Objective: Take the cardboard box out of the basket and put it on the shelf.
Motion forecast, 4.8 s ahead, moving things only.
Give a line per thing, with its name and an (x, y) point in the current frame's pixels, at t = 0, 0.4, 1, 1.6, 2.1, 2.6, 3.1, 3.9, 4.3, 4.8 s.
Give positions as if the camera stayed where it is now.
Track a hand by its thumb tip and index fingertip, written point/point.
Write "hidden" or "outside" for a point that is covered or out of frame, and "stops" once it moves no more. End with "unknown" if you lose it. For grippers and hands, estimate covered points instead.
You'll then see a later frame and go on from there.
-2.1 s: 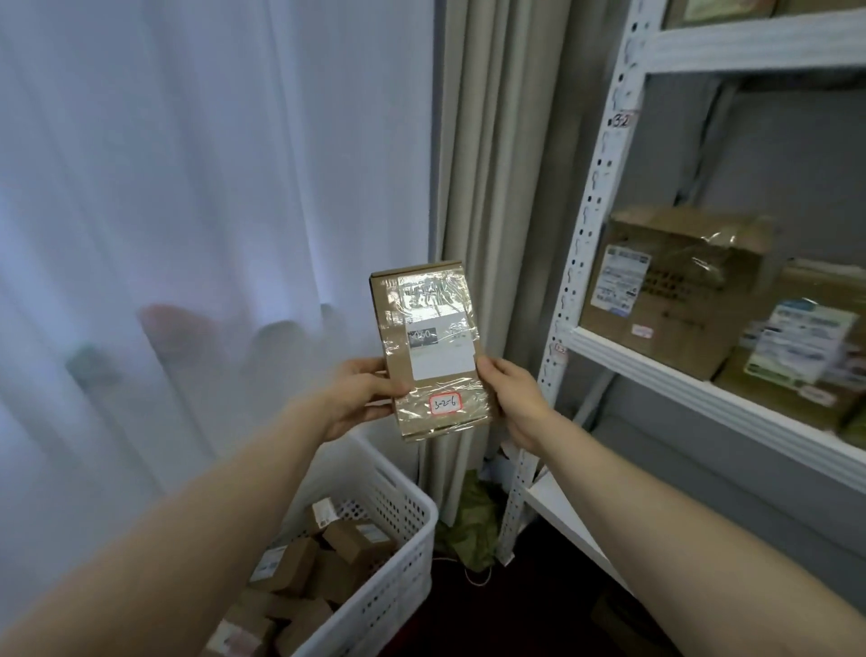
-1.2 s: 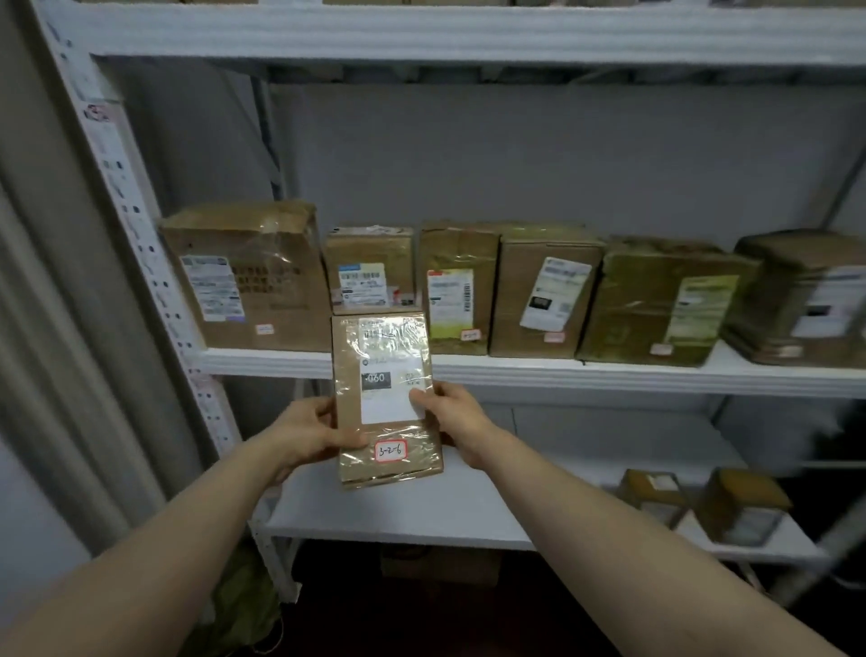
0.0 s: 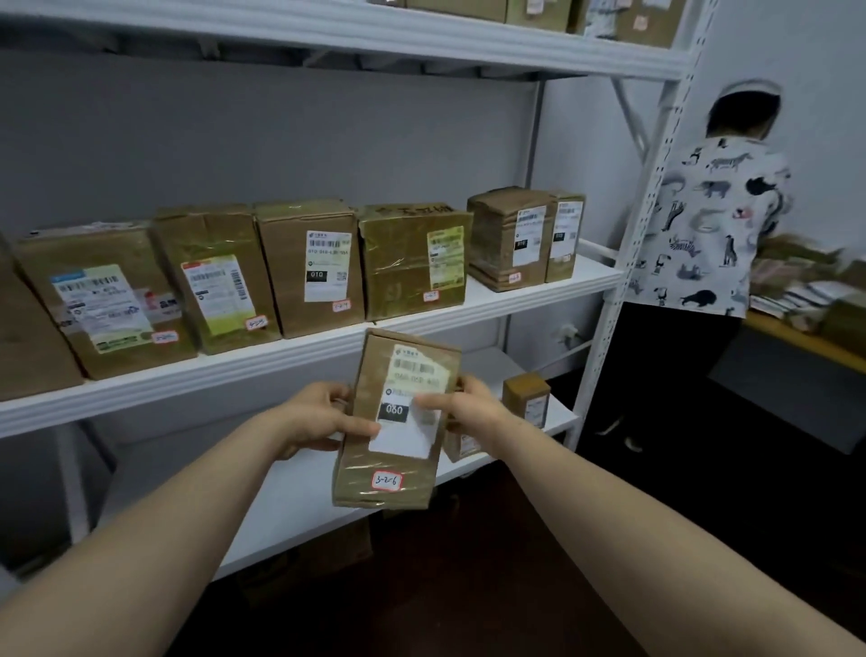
slim cardboard box wrapped in clear tape: (398, 421) (530, 393) (536, 275) (505, 245) (499, 249) (507, 244) (498, 242) stops
left hand: (378, 431)/(371, 406) (517, 410)/(501, 383) (468, 258)/(456, 230) (445, 238)/(443, 201) (445, 236)/(440, 210) (445, 237)/(440, 209) (449, 237)/(440, 210) (482, 223)/(474, 196) (483, 216)/(478, 197) (487, 217)/(476, 200)
right hand: (411, 404)/(428, 387) (555, 366)/(541, 337) (550, 258)/(527, 232) (521, 221)/(496, 202) (513, 227)/(486, 211) (515, 225)/(492, 215) (502, 223)/(490, 213) (495, 225)/(482, 206) (491, 224)/(480, 206) (499, 211)/(483, 182)

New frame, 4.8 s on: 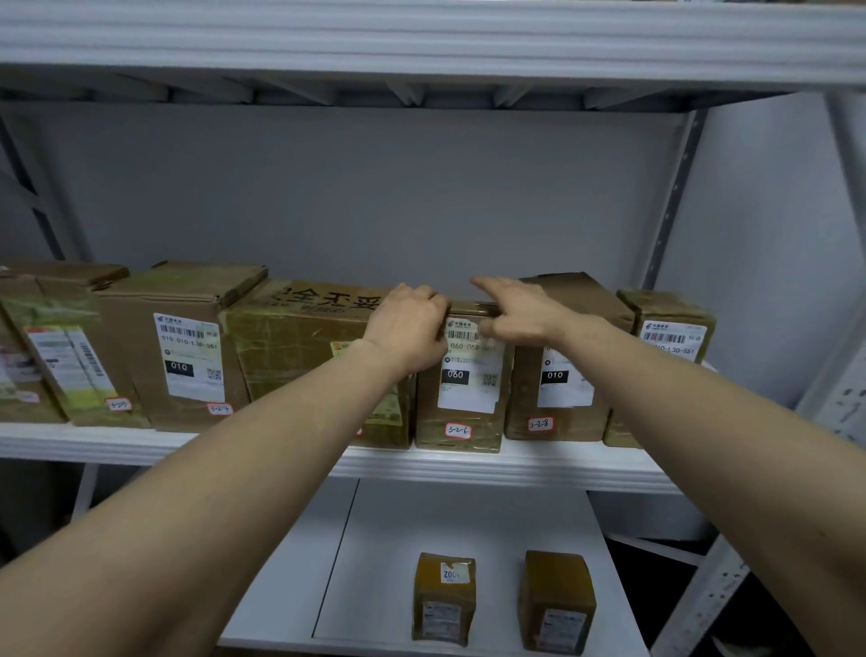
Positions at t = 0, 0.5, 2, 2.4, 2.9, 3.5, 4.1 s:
left hand: (447, 333)/(445, 300) (473, 332)/(489, 287) outside unknown
right hand: (477, 326)/(471, 271) (541, 351)/(532, 314) outside outside outside outside outside

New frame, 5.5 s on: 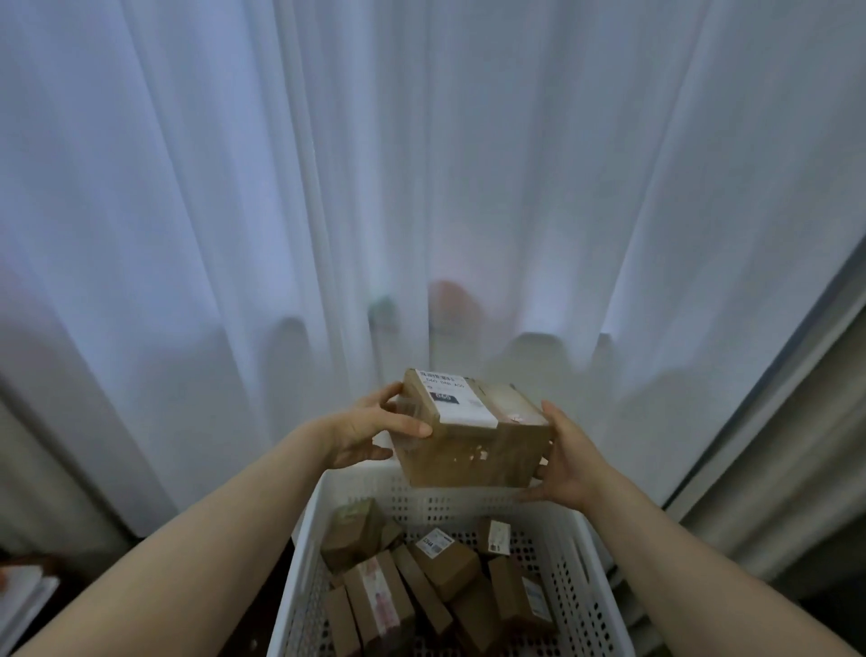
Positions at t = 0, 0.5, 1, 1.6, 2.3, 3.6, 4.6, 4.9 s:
brown cardboard box with a 060 label: (471, 431) (464, 415) (453, 414) (501, 429) outside hidden hidden hidden
left hand: (431, 428)/(424, 391) (403, 413)/(401, 392) (388, 416)/(391, 395) (450, 437)/(451, 426) outside unknown
right hand: (535, 407)/(511, 425) (520, 414)/(517, 387) (507, 420)/(505, 397) (566, 455)/(551, 432) outside unknown

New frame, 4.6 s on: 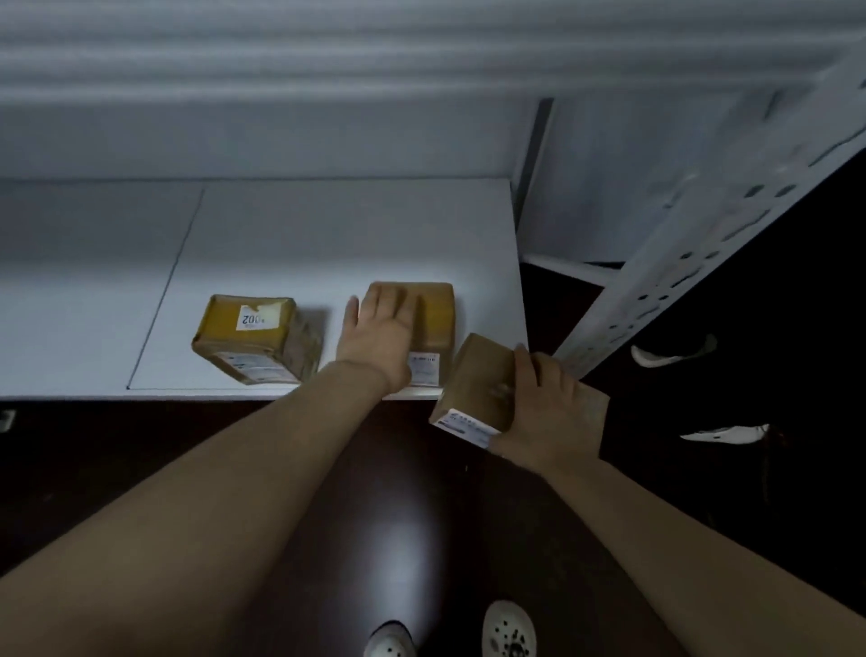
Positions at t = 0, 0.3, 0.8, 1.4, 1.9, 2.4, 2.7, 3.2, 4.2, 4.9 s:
brown cardboard box with a 060 label: (520, 402) (513, 404) (479, 390) (468, 359) (471, 353) (472, 351) (472, 351) (472, 348) stops
small box with a plain yellow taped top: (417, 332) (419, 326) (382, 330) (376, 330) (370, 332) (370, 334) (373, 333) (372, 333) (367, 335) (317, 334)
left hand: (400, 364)/(409, 284) (405, 356)/(427, 265) (369, 361)/(386, 276) (358, 363)/(379, 280) (357, 363)/(379, 282) (359, 363)/(380, 282) (359, 364)/(380, 283) (363, 359)/(378, 278) (265, 369)/(268, 307) (218, 366)/(243, 300)
right hand: (481, 434)/(520, 336) (480, 437)/(514, 347) (456, 426)/(484, 336) (452, 389)/(464, 307) (453, 385)/(451, 305) (454, 384)/(449, 305) (457, 382)/(448, 304) (456, 382)/(448, 303) (349, 370)/(330, 296) (311, 359)/(285, 294)

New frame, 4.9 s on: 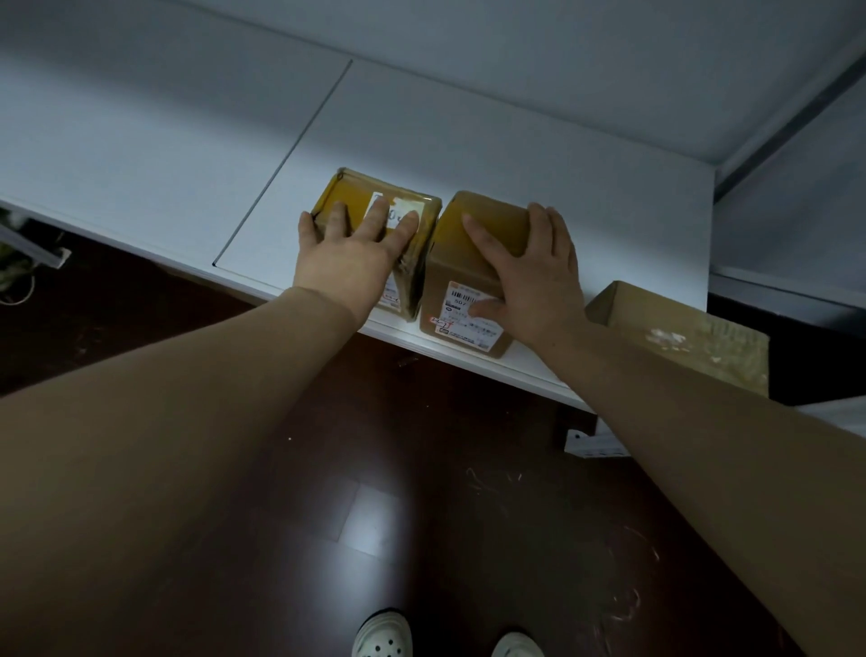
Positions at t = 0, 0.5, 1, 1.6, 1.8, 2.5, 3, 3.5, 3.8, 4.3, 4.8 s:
left hand: (352, 271)/(412, 196) (297, 299)/(345, 195) unknown
right hand: (466, 302)/(470, 206) (444, 339)/(453, 215) unknown

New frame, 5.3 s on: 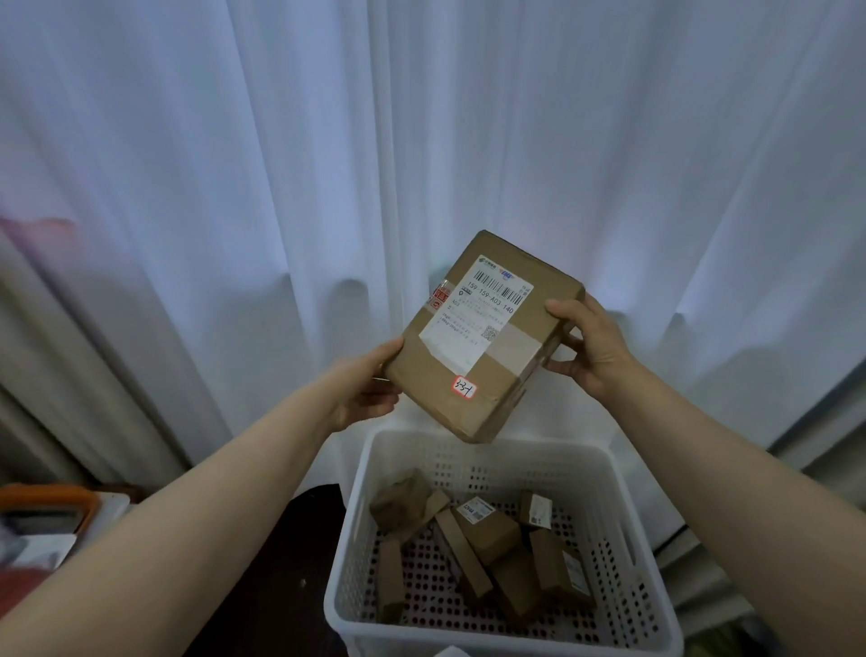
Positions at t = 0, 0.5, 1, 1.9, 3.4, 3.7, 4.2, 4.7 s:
cardboard box with white and red tape: (483, 336) (516, 353) (623, 483) outside outside outside outside outside
left hand: (407, 342)/(402, 376) (475, 361)/(488, 360) (567, 474)/(578, 457) outside outside outside outside outside/(714, 644)
right hand: (542, 307)/(549, 290) (583, 304)/(569, 302) (704, 424)/(683, 409) outside outside outside outside outside

